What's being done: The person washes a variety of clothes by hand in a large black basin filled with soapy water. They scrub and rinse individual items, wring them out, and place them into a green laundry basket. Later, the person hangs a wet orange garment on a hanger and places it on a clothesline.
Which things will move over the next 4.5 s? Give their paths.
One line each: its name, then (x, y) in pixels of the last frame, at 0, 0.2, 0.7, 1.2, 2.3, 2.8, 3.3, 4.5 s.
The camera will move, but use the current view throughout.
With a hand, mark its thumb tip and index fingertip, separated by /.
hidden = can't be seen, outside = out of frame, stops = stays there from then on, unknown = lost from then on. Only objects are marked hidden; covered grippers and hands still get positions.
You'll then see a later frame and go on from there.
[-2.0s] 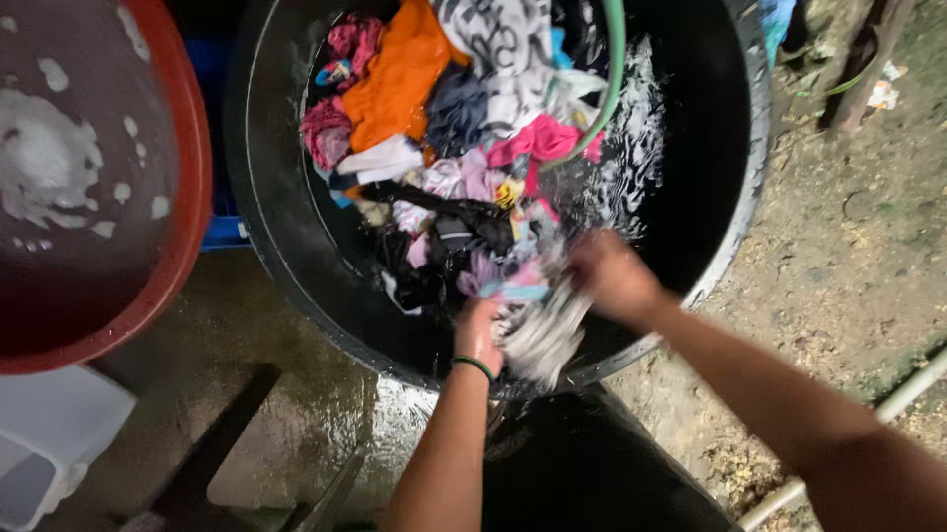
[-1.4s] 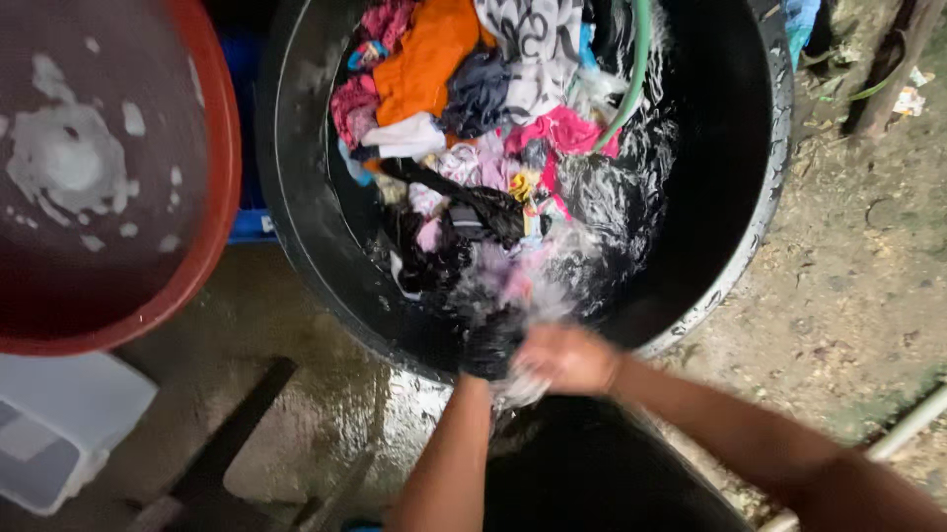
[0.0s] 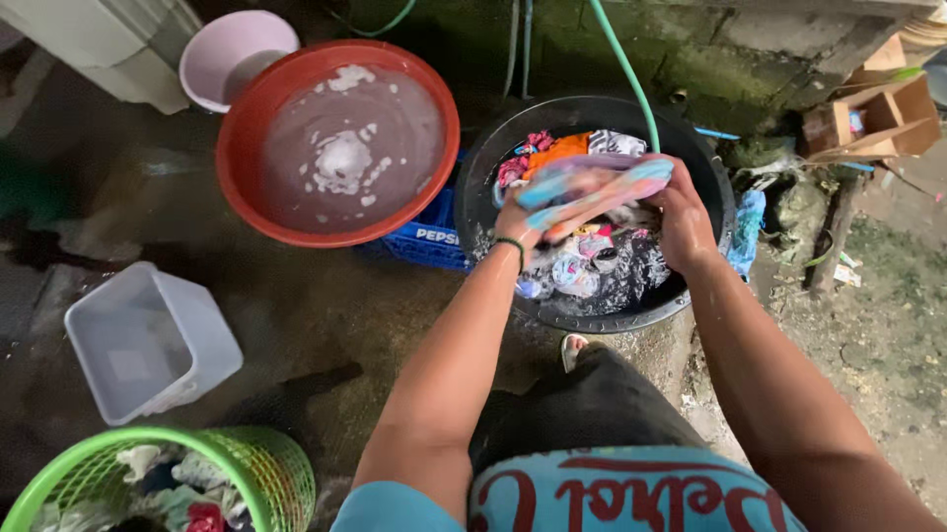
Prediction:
pastel multicolored clothes bundle: (595, 189) (593, 190) (557, 176) (480, 211) outside stops
grey and pink clothes bundle: hidden hidden hidden hidden hidden (575, 259) (574, 258) (551, 282)
left hand: (556, 199)/(540, 183) (580, 198)/(559, 169) (515, 161)/(533, 169) (445, 210)/(477, 198) (303, 382)/(280, 388) (520, 287)/(518, 282) (525, 301)/(529, 306) (531, 294)/(522, 297)
right hand: (648, 189)/(635, 168) (642, 183)/(598, 183) (572, 153)/(562, 142) (464, 194)/(459, 184) (350, 380)/(335, 340) (582, 318)/(573, 304) (552, 301)/(547, 291) (583, 273)/(571, 251)

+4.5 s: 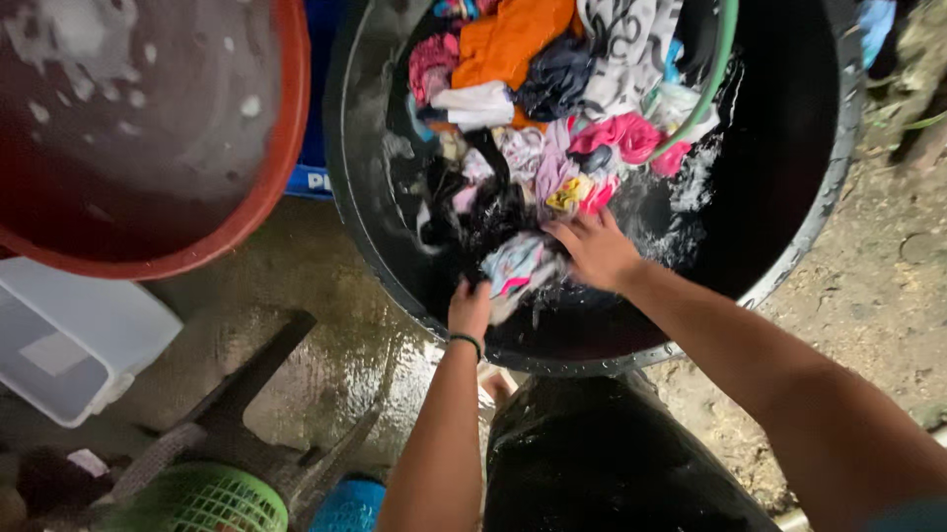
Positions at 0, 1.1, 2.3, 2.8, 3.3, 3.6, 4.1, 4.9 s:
grey and pink clothes bundle: (518, 269) (575, 359) (273, 367) outside stops
red and beige clothes bundle: hidden hidden hidden hidden (591, 229) (591, 229) (549, 223) (544, 242)
left hand: (490, 283)/(481, 275) (568, 493)/(575, 402) (180, 443)/(218, 404) outside (235, 439)/(270, 417) (416, 344)/(438, 317) (446, 317)/(463, 306) (502, 316)/(470, 280)
right hand: (565, 272)/(547, 236) (648, 299)/(575, 313) (125, 530)/(149, 498) outside (269, 473)/(236, 440) (589, 306)/(609, 275) (521, 263)/(528, 250) (565, 280)/(575, 260)

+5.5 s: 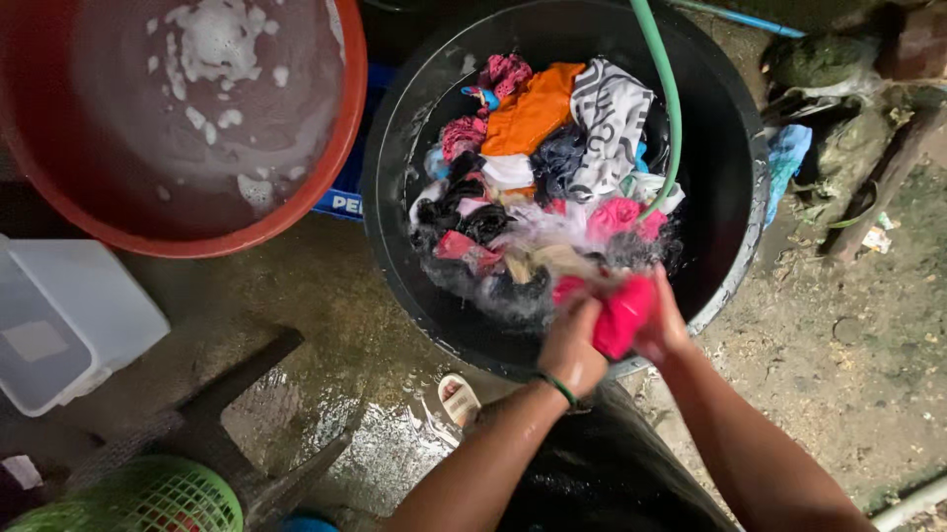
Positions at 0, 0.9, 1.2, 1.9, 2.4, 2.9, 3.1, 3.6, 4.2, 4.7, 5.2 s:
red and beige clothes bundle: (607, 300) (573, 370) (521, 310) (293, 404) outside outside stops
slate blue and lilac clothes bundle: (545, 226) (545, 226) (545, 226) (545, 226) (545, 226) (545, 226) (545, 226) (545, 226) (498, 364) (520, 304) (588, 317)
left hand: (602, 331)/(597, 305) (599, 458)/(587, 405) (455, 359)/(465, 310) (224, 433)/(281, 400) outside (182, 505)/(166, 483) (335, 413)/(338, 378) (438, 329)/(446, 318) (506, 307)/(519, 309) (483, 337)/(454, 301) (556, 335)/(531, 301)
right hand: (657, 278)/(624, 273) (582, 354)/(548, 310) (555, 313)/(533, 298) outside outside outside/(165, 469) (378, 405)/(352, 359) (567, 277)/(568, 239) (497, 421)/(489, 403) (543, 312)/(551, 312) (630, 332)/(605, 327)

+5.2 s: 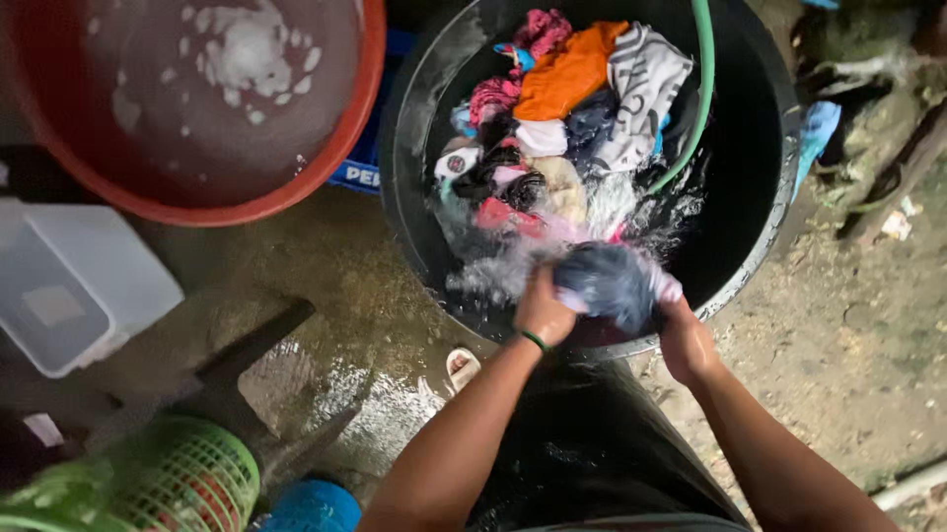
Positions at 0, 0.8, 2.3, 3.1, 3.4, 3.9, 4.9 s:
slate blue and lilac clothes bundle: (610, 284) (577, 312) outside hidden hidden hidden outside
pink and cream clothes bundle: (636, 200) (636, 200) (636, 200) (636, 200) (625, 245) (492, 247) (645, 271)
left hand: (579, 299)/(556, 265) (566, 306)/(554, 269) outside (459, 317)/(477, 300) (470, 299)/(480, 289) (503, 295)/(491, 271) (631, 310)/(601, 263)
right hand: (654, 295)/(628, 291) (617, 270)/(563, 277) outside (603, 287)/(620, 269) (570, 256)/(578, 243) (524, 250)/(510, 224) (749, 269)/(686, 268)

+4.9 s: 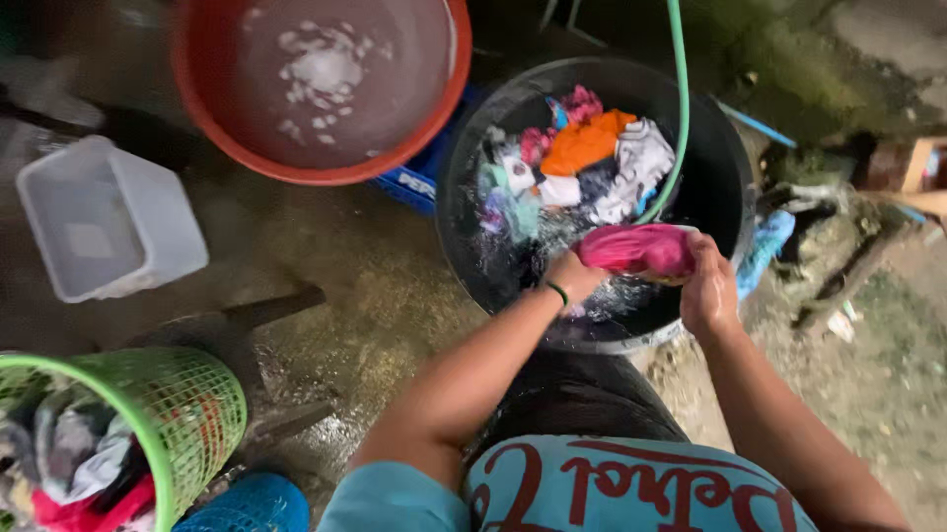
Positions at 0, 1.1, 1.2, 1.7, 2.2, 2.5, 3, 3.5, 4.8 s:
pink and cream clothes bundle: (636, 251) (614, 206) (602, 198) (531, 209) (167, 358) (37, 447) outside stops
left hand: (623, 282)/(604, 252) (630, 223)/(609, 168) (609, 202)/(590, 166) (487, 195)/(520, 191) (21, 474)/(35, 433) outside (205, 355)/(209, 341) (465, 284)/(473, 277) (475, 282)/(481, 278)
right hand: (706, 240)/(665, 246) (650, 163)/(575, 173) (637, 139)/(576, 154) (502, 202)/(511, 203) (59, 387)/(75, 371) outside (234, 366)/(223, 337) (554, 314)/(557, 301) (501, 225)/(503, 199)

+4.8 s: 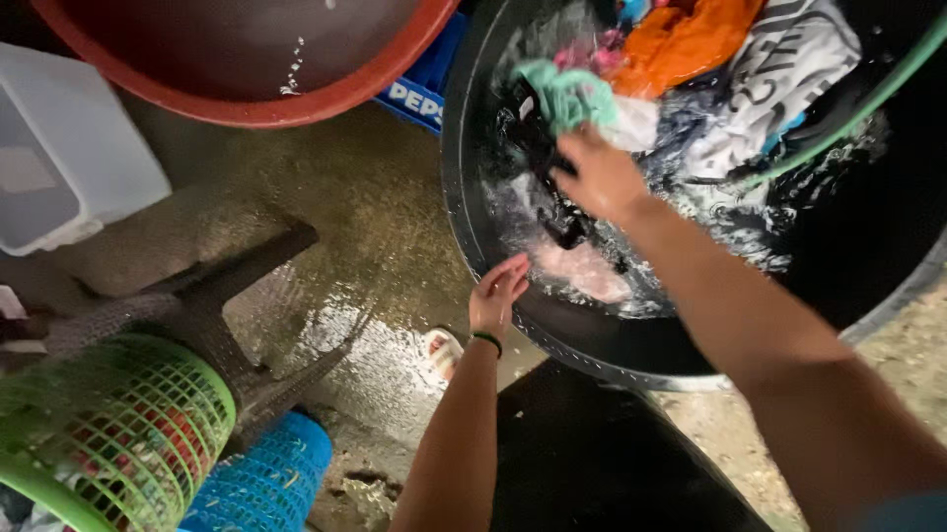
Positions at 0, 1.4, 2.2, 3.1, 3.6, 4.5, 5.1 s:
black, peach and mint clothes bundle: (559, 163) (819, 295) (432, 292) outside outside hidden hidden
orange garment: (684, 41) (684, 41) (684, 41) (684, 41) (684, 41) (684, 41) (628, 235)
small purple and white cloth: hidden hidden hidden hidden hidden (577, 307) (627, 299)
left hand: (509, 269)/(517, 258) (848, 433)/(710, 289) (345, 287)/(407, 291) outside (441, 308)/(440, 279) (551, 301)/(553, 279) (572, 319)/(568, 279)
right hand: (554, 193)/(559, 148) (908, 334)/(944, 225) (373, 455)/(381, 384) outside (465, 327)/(474, 282) (577, 314)/(568, 290) (618, 328)/(622, 305)

